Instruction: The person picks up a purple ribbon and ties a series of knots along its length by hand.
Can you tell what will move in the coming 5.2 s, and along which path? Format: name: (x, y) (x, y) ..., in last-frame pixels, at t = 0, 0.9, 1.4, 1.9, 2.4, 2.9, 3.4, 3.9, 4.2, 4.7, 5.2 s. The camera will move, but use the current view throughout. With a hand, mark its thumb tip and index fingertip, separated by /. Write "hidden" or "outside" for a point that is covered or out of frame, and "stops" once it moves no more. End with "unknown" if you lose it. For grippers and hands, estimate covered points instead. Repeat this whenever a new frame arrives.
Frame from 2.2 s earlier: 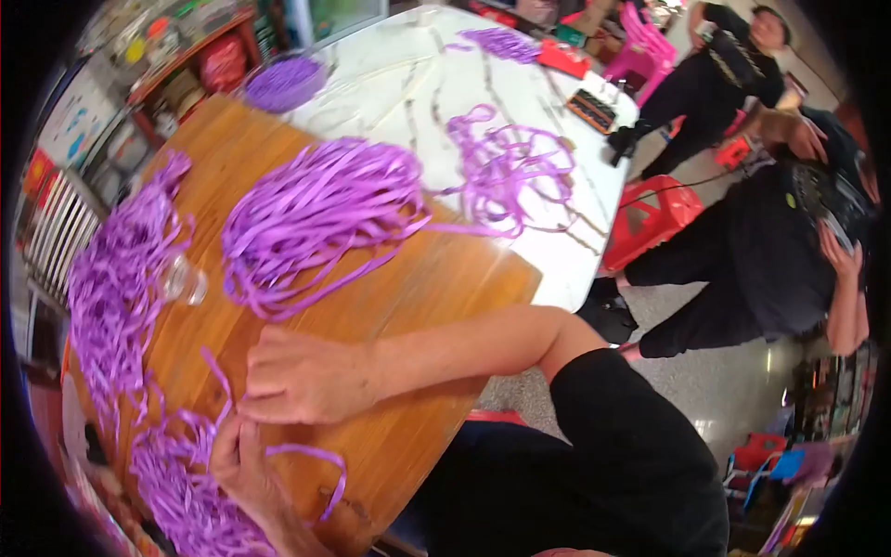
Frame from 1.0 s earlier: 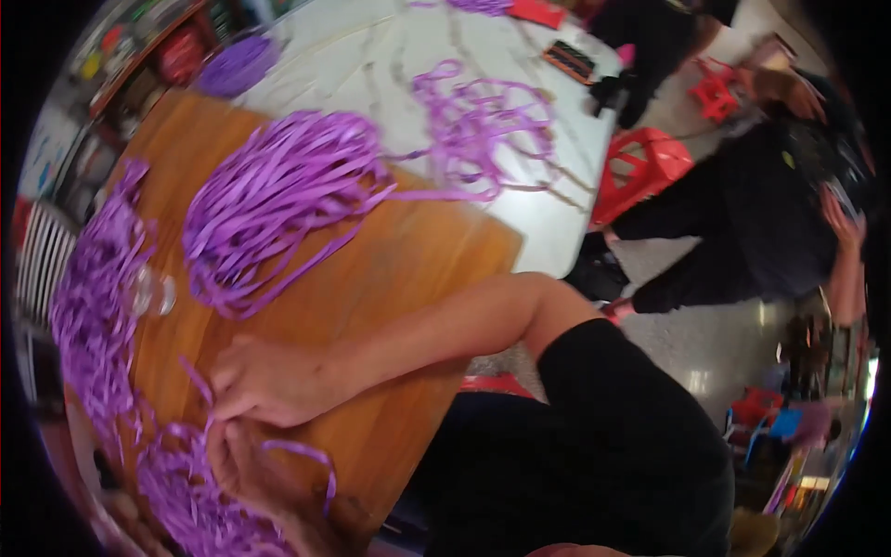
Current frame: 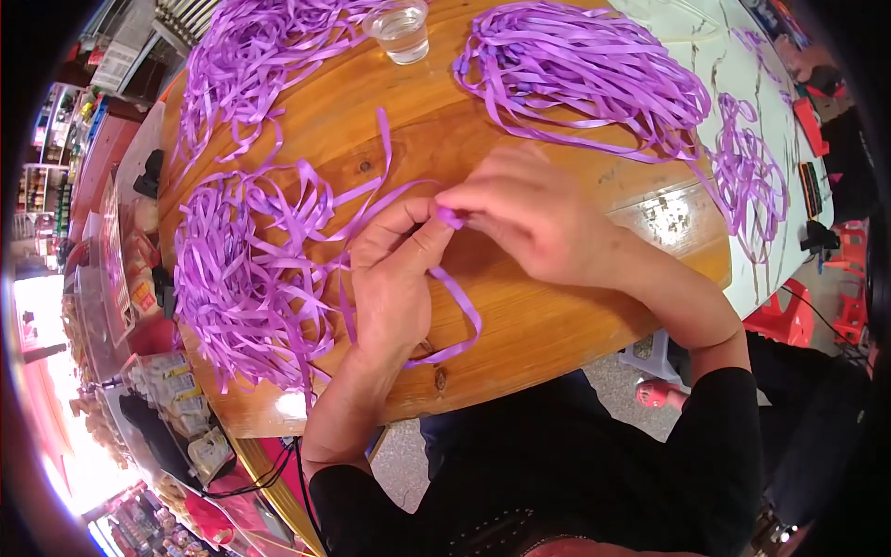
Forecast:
purple satin ribbon with beads: (448, 281) (444, 282) (440, 295) (446, 287) (459, 280) (466, 284) (451, 282) (449, 292) (452, 284) stops
left hand: (435, 225)/(440, 212) (427, 220)/(429, 213) (441, 220)/(439, 212) (448, 229)/(444, 219) (433, 230)/(437, 212) (423, 223)/(434, 205) (441, 219)/(441, 197) (456, 226)/(452, 212) (442, 222)/(443, 201) (445, 228)/(447, 211) (454, 236)/(451, 216)
right hand: (475, 220)/(450, 198) (476, 204)/(468, 185) (466, 224)/(468, 208) (468, 211)/(469, 215) (466, 214)/(461, 208) (469, 220)/(460, 201) (473, 217)/(455, 186) (481, 208)/(462, 186) (475, 212)/(464, 194) (478, 217)/(471, 201) (479, 226)/(470, 205)

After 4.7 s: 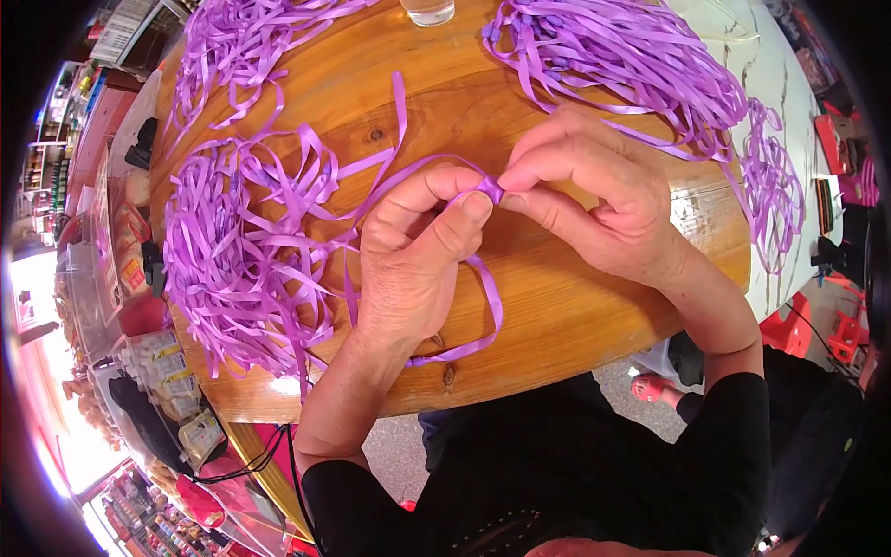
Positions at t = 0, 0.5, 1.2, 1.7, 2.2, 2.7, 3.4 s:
purple satin ribbon with beads: (482, 270) (479, 266) (471, 268) (446, 268) (452, 266) (450, 265) (461, 255)
left hand: (480, 205)/(484, 186) (490, 216)/(490, 192) (462, 190)/(475, 175) (459, 184)/(457, 174) (468, 190)/(466, 179) (459, 190)/(452, 176) (413, 184)/(411, 172)
right hand: (519, 196)/(516, 177) (520, 207)/(515, 181) (554, 148)/(554, 124) (571, 107)/(560, 85) (524, 195)/(497, 156) (514, 241)/(497, 226) (494, 239)/(475, 235)

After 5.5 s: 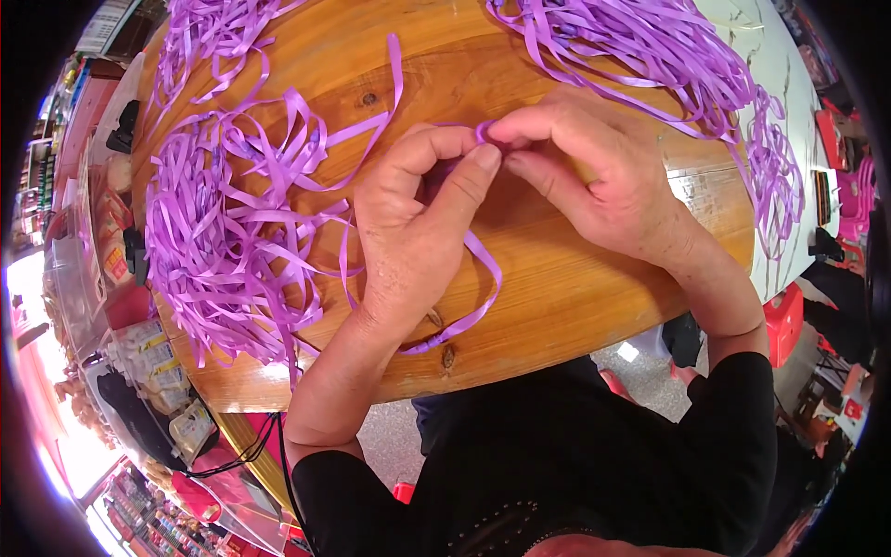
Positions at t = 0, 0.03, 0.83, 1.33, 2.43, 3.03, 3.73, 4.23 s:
left hand: (488, 156)/(485, 151) (486, 152)/(485, 146) (491, 165)/(500, 147) (489, 164)/(489, 152) (507, 177)/(506, 164) (481, 161)/(487, 148) (497, 166)/(494, 147) (481, 176)/(480, 145)
right hand: (520, 160)/(511, 136) (519, 160)/(510, 137) (518, 164)/(488, 134) (534, 185)/(508, 146) (536, 145)/(532, 155) (520, 171)/(521, 141) (528, 166)/(533, 151) (537, 144)/(535, 136)

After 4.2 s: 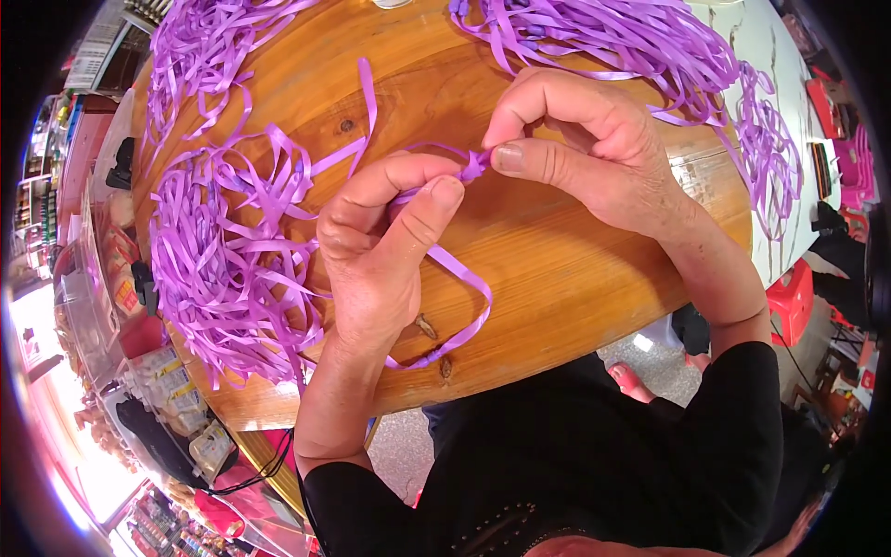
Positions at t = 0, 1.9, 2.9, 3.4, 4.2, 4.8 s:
purple satin ribbon with beads: (448, 260) (440, 279) (445, 287) (444, 285) (401, 313) (367, 255)
left hand: (449, 196)/(445, 167) (422, 157)/(404, 117) (463, 182)/(466, 167) (454, 181)/(454, 167) (115, 290)/(113, 265) (115, 388)/(101, 371)
right hand: (503, 158)/(500, 150) (510, 148)/(503, 126) (511, 157)/(496, 150) (519, 148)/(512, 139) (468, 362)/(421, 331) (547, 150)/(531, 138)

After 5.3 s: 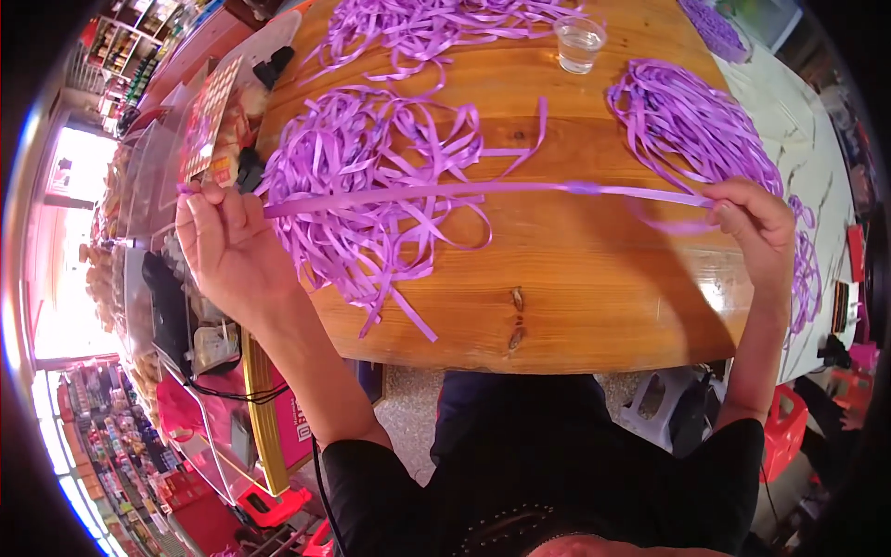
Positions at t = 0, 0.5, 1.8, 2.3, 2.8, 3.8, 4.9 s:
purple satin ribbon with beads: (487, 187) (468, 219) (481, 209) (484, 212) (498, 217) (506, 215) (508, 215)
left hand: (202, 195)/(205, 183) (596, 226)/(598, 204) (585, 210)/(585, 201) (600, 213)/(599, 201) (599, 216)/(605, 202) (603, 227)/(608, 217) (601, 227)/(601, 221)
right hand: (716, 213)/(706, 193) (627, 224)/(626, 202) (624, 227)/(624, 218) (666, 218)/(635, 203) (622, 226)/(612, 194) (619, 236)/(608, 211) (617, 240)/(628, 217)

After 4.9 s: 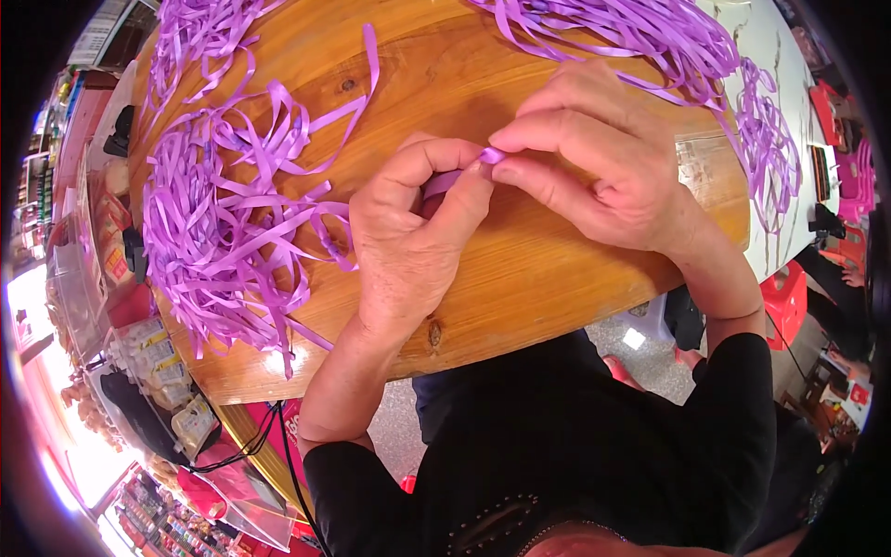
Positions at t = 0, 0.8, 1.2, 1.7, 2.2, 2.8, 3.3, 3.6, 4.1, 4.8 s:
purple satin ribbon with beads: (338, 212) (340, 214) (336, 211) (341, 210) (422, 199) (432, 199) (455, 139) (424, 126) (392, 164) (449, 257)
left hand: (484, 166)/(482, 158) (480, 179)/(477, 155) (479, 177)/(479, 157) (502, 188)/(498, 166) (472, 183)/(469, 168) (480, 185)/(476, 177) (452, 170)/(440, 156) (386, 169)/(373, 153) (371, 197)/(361, 181) (461, 271)/(448, 256)
right hand: (513, 179)/(516, 144) (510, 157)/(499, 152) (513, 169)/(509, 143) (533, 159)/(536, 153) (534, 148)/(540, 146) (518, 199)/(500, 141) (629, 56)/(615, 40) outside (638, 3)/outside (508, 250)/(487, 228)

